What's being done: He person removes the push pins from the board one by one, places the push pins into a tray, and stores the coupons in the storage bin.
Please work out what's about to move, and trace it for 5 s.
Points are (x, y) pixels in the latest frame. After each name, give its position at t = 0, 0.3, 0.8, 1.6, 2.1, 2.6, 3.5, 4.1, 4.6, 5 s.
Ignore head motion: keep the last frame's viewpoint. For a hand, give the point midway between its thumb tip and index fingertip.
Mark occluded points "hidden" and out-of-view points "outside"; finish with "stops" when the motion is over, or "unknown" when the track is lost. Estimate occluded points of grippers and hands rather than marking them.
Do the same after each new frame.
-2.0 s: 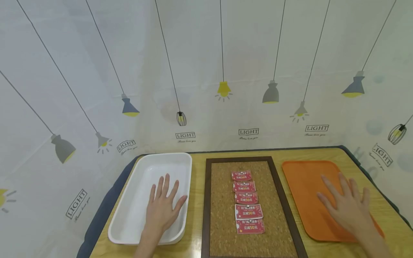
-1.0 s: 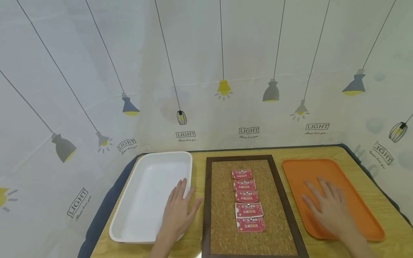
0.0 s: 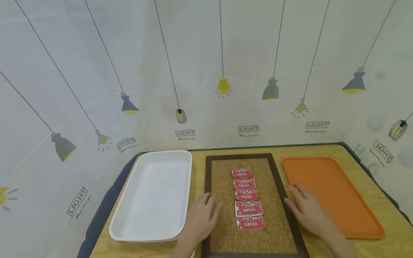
left hand: (219, 196) (223, 198) (229, 204) (236, 212) stops
right hand: (282, 189) (276, 192) (267, 195) (253, 207) (250, 212) (250, 213) (251, 214) (251, 213) stops

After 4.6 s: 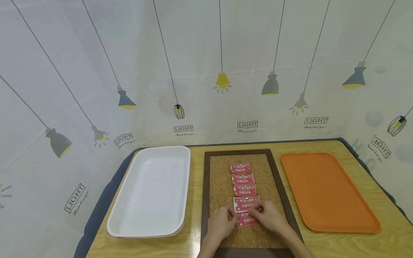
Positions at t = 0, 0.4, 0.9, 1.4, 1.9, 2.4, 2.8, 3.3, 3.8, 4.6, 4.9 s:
pink coupon: (247, 220) (246, 218) (240, 215) (230, 212) (219, 207) (209, 201) (194, 197) (178, 198) (170, 199) (163, 201) (162, 203)
silver push pin: (248, 212) (251, 211) (254, 206) (261, 201) (271, 200) (287, 195) (301, 193) (312, 195) (321, 195) (325, 197) (325, 198)
left hand: (236, 213) (234, 211) (229, 209) (220, 205) (209, 201) (198, 196) (184, 195) (169, 196) (161, 196) (155, 197) (155, 200)
right hand: (248, 208) (250, 206) (253, 201) (260, 197) (270, 196) (285, 192) (297, 190) (308, 192) (318, 193) (323, 193) (322, 194)

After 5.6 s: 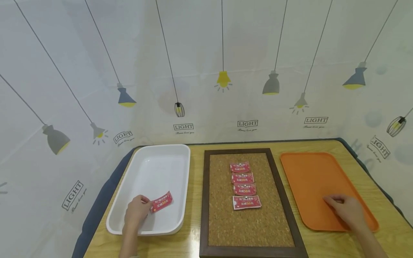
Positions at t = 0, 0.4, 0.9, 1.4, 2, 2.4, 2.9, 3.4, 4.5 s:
left hand: (153, 199) (152, 197) (154, 193) (163, 189) (178, 189) (187, 190) (196, 188) (212, 192) (231, 195)
right hand: (322, 194) (324, 194) (327, 192) (321, 187) (305, 183) (295, 183) (285, 184) (273, 187) (250, 191)

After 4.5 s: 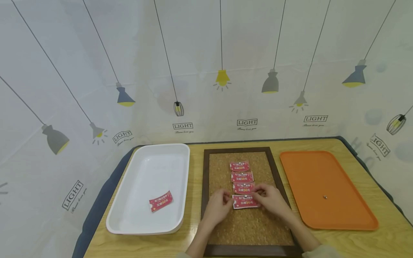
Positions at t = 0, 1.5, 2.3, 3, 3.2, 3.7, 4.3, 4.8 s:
pink coupon with white border: (245, 201) (244, 202) (245, 203) (245, 203) (244, 203) (241, 203) (224, 195) (208, 185)
silver push pin: (246, 196) (246, 196) (245, 196) (245, 196) (245, 197) (252, 197) (266, 193) (280, 188)
left hand: (231, 194) (233, 197) (234, 197) (234, 197) (233, 198) (228, 199) (214, 192) (198, 184)
right hand: (250, 190) (246, 194) (246, 194) (244, 193) (245, 193) (250, 194) (265, 190) (278, 185)

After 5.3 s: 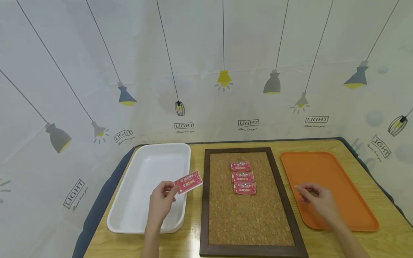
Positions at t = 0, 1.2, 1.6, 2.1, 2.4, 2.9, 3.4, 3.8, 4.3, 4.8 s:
pink coupon with white border: (188, 183) (165, 189) (163, 189) (162, 190) (161, 192) stops
silver push pin: (296, 187) (324, 193) (322, 197) (318, 200) stops
left hand: (179, 183) (156, 189) (155, 189) (154, 190) (152, 192) (152, 195) (150, 194) (149, 193) (153, 187) (161, 182)
right hand: (293, 184) (320, 192) (319, 195) (315, 197) (314, 198) (315, 198) (317, 197) (320, 195) (318, 190) (308, 186)

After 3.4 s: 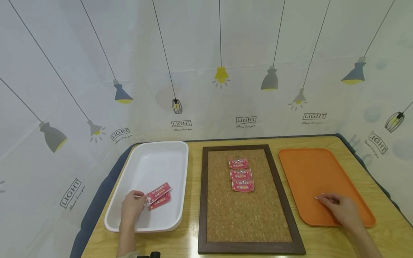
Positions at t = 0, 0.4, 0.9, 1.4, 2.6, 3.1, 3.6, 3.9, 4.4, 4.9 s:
left hand: (147, 193) (147, 192) (151, 186) (158, 181) (205, 184) (220, 186) (228, 184) (232, 182) stops
right hand: (314, 194) (317, 192) (316, 187) (305, 183) (270, 181) (259, 178) (247, 177) (244, 178) stops

